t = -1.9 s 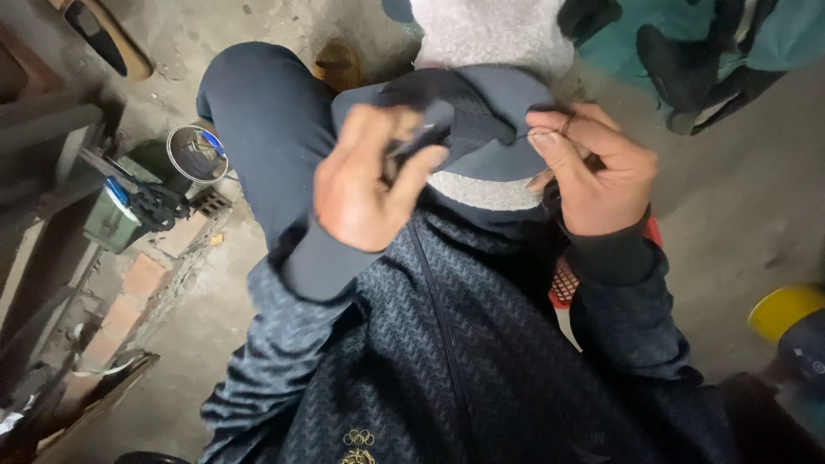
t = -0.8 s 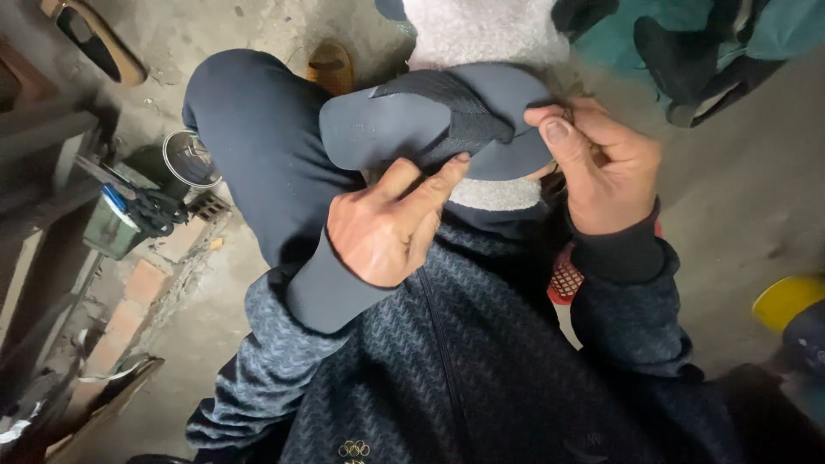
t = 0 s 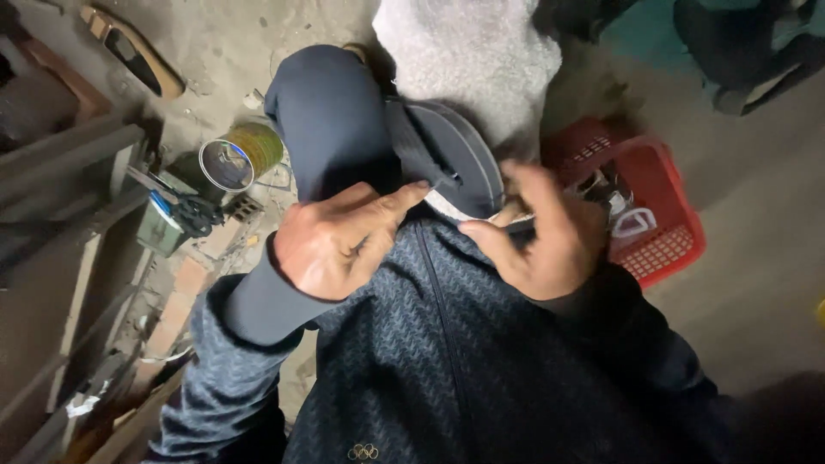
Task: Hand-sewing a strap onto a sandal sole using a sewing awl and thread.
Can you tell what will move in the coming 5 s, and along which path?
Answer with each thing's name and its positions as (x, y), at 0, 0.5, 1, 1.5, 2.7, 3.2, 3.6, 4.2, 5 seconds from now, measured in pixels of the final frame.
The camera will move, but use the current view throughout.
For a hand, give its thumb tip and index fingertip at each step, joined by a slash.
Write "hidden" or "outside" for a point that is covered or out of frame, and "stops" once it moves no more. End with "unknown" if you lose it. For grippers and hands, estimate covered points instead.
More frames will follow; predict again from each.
dark gray flip-flop sandal: (442, 155) (445, 151) (381, 142) (375, 144) (371, 154) (368, 159) (368, 159) (400, 136) (432, 125)
sewing awl: (419, 192) (433, 189) (350, 168) (330, 171) (332, 181) (286, 205) (311, 201) (359, 194) (407, 188)
black thread: (499, 151) (457, 155) (419, 159) hidden (406, 179) (398, 186) (407, 202) (407, 202) (462, 201)
left hand: (388, 218)/(421, 188) (410, 219)/(440, 178) (345, 177)/(363, 159) (347, 174)/(339, 179) (352, 171)/(317, 195) (306, 202)/(286, 222) (338, 203)/(304, 214) (386, 194)/(354, 191) (419, 162)/(426, 160)
right hand: (470, 216)/(509, 181) (460, 202)/(490, 207) (387, 212)/(422, 184) (488, 123)/(494, 123) (404, 170)/(393, 124) (415, 181)/(398, 174) (398, 229)/(409, 185) (463, 164)/(460, 116) (486, 155)/(481, 106)

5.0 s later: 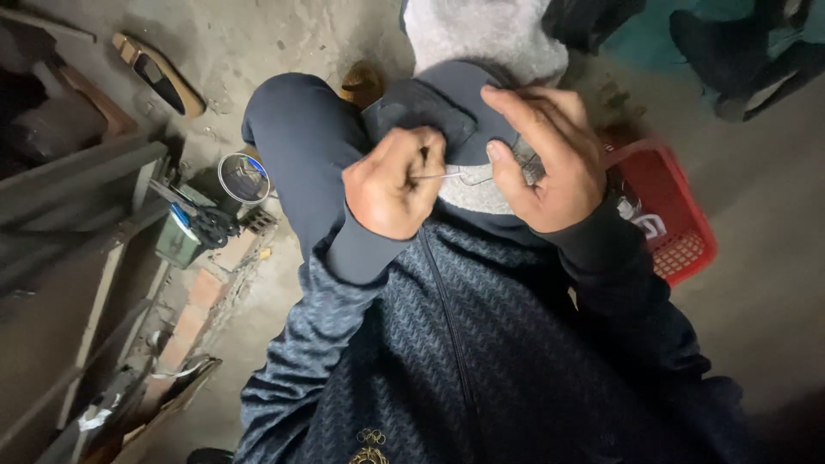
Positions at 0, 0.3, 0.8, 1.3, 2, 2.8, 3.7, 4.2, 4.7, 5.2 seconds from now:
dark gray flip-flop sandal: (445, 113) (446, 109) (445, 110) (442, 113) (434, 109) (436, 112) (440, 113) (443, 134) stops
sewing awl: (420, 178) (439, 171) (435, 186) (434, 189) (406, 199) (434, 231) (398, 203) (392, 172) (377, 195) (401, 195)
black thread: (474, 182) (482, 173) (482, 174) (464, 168) (416, 155) (447, 157) (447, 159) (412, 186) (405, 206) (468, 207)
left hand: (432, 153)/(438, 151) (439, 161)/(444, 200) (466, 176)/(459, 142) (446, 180)/(436, 183) (415, 169)/(415, 178) (448, 195)/(452, 190) (442, 180)/(434, 169) (426, 171)/(434, 203) (416, 194)/(417, 194) (414, 188)/(413, 188)
right hand: (496, 141)/(490, 94) (500, 137)/(494, 94) (503, 134)/(493, 92) (496, 137)/(491, 92) (437, 154)/(435, 150) (461, 135)/(456, 132) (465, 129)/(457, 126) (436, 180)/(433, 182) (443, 203)/(454, 151) (522, 169)/(500, 153)

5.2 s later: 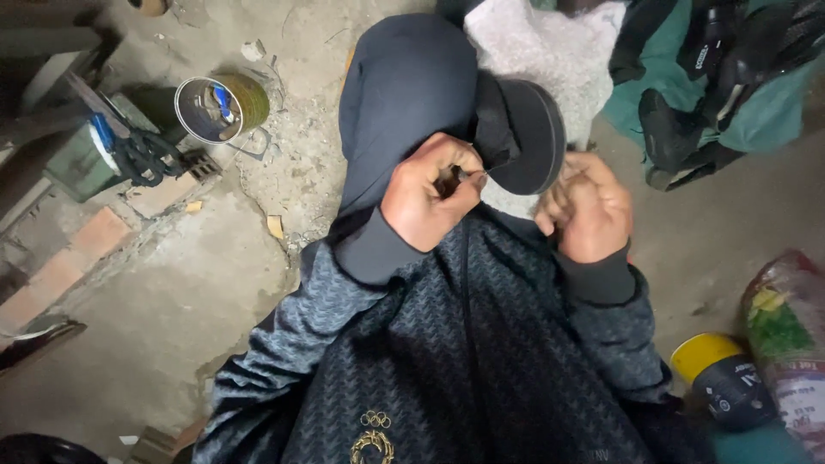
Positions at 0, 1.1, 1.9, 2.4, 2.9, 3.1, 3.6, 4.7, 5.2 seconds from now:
dark gray flip-flop sandal: (516, 133) (516, 133) (526, 136) (529, 134) (521, 135) (524, 134) (537, 125) (523, 143) (533, 130)
sewing awl: (462, 178) (476, 162) (508, 165) (536, 162) (538, 148) (546, 160) (511, 142) (505, 195) (512, 175)
black thread: (541, 206) (572, 178) hidden hidden hidden hidden hidden hidden hidden
left hand: (476, 175)/(479, 174) (487, 178)/(485, 187) (522, 181)/(516, 184) (547, 177)/(535, 177) (551, 168)/(541, 166) (554, 179)/(555, 175) (554, 144)/(531, 85) (533, 195)/(536, 155) (565, 159)/(570, 150)
right hand: (566, 183)/(551, 163) (683, 168)/(667, 213) (555, 192)/(566, 151) (552, 213)/(585, 177) (567, 189)/(574, 203) (589, 180)/(581, 208) (589, 163)/(581, 191) (559, 184)/(574, 172) (549, 181)/(566, 169)

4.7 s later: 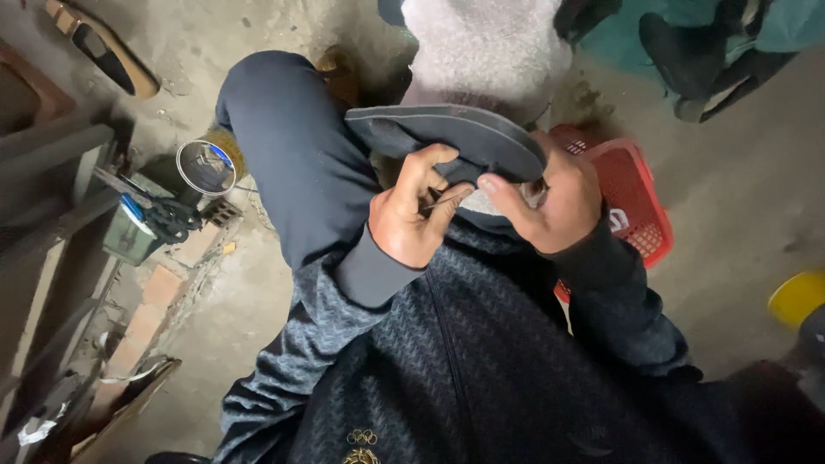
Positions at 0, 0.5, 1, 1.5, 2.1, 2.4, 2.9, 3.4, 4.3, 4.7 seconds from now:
sewing awl: (432, 200) (431, 179) (430, 156) (425, 187) (412, 178) (398, 168) (442, 196) (458, 231) (463, 170) (477, 155)
black thread: hidden hidden (533, 125) (537, 121) (531, 123) (532, 122) (514, 154) (495, 187) (528, 177) (534, 175)
left hand: (465, 192)/(449, 153) (464, 156)/(470, 143) (474, 163)/(480, 167) (464, 171)/(469, 158) (465, 171)/(471, 173) (461, 183)/(472, 177) (471, 180)/(478, 179) (484, 202)/(486, 204) (440, 212)/(461, 179) (445, 206)/(471, 161)
right hand: (488, 174)/(507, 156) (482, 172)/(501, 153) (477, 180)/(506, 165) (480, 181)/(506, 168) (478, 186)/(505, 163) (475, 180)/(502, 167) (518, 174)/(521, 204) (524, 161)/(529, 210) (548, 142)/(531, 215) (550, 139)/(551, 207)

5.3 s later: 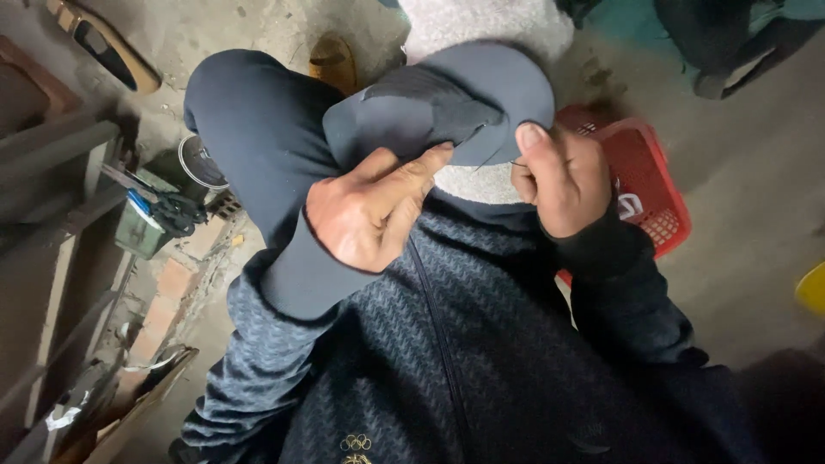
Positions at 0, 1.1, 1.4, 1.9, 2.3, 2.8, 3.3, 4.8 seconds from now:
dark gray flip-flop sandal: (440, 110) (442, 109) (445, 108) (444, 115) (422, 132) (422, 125) stops
sewing awl: (454, 146) (456, 133) (452, 129) (446, 144) (421, 159) (428, 146) (428, 143) (426, 139)
left hand: (417, 189)/(444, 149) (413, 164)/(447, 136) (403, 150)/(445, 129) (407, 175)/(446, 136) (381, 192)/(418, 153) (398, 175)/(435, 145) (397, 168)/(435, 141) (397, 166)/(431, 138)
right hand: (527, 131)/(528, 181) (516, 135)/(530, 175) (493, 148)/(513, 159) (469, 157)/(502, 160) (443, 172)/(473, 169) (441, 160)/(479, 175) (446, 164)/(475, 166) (443, 162)/(476, 168)

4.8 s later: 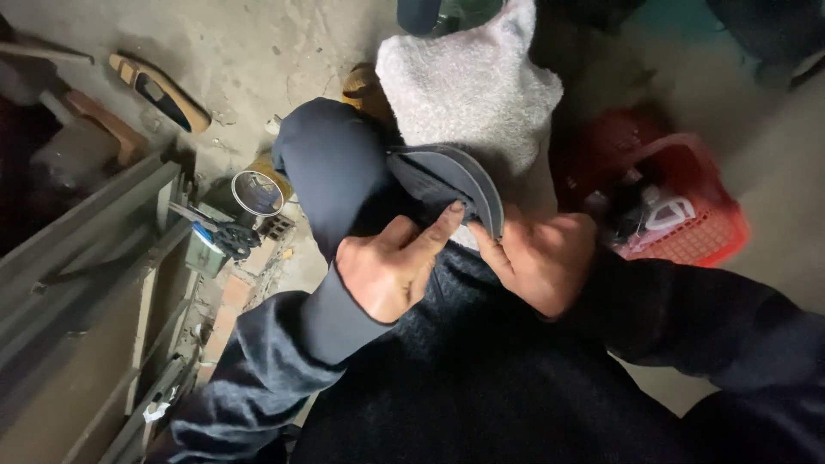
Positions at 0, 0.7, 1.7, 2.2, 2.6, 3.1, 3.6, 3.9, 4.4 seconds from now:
dark gray flip-flop sandal: (446, 189) (444, 187) (387, 208) (390, 216) (364, 226) (370, 228) (386, 224) (383, 226) (367, 227)
sewing awl: (455, 213) (453, 211) (362, 225) (381, 225) (345, 243) (357, 242) (377, 236) (371, 238) (345, 250)
black thread: hidden hidden (423, 243) (492, 227) (400, 235) (404, 231) (418, 228) (410, 233) hidden
left hand: (428, 239)/(459, 213) (434, 232)/(453, 215) (362, 232)/(372, 218) (380, 231)/(386, 224) (354, 241)/(370, 228) (365, 244)/(377, 237) (388, 246)/(368, 239) (390, 254)/(345, 255) (367, 252)/(333, 258)
right hand: (473, 225)/(506, 229) (467, 225)/(496, 225) (443, 256)/(447, 256) (479, 186)/(469, 193) (415, 235)/(406, 228) (413, 242)/(405, 220) (449, 204)/(437, 223) (439, 207)/(426, 233) (367, 289)/(363, 255)

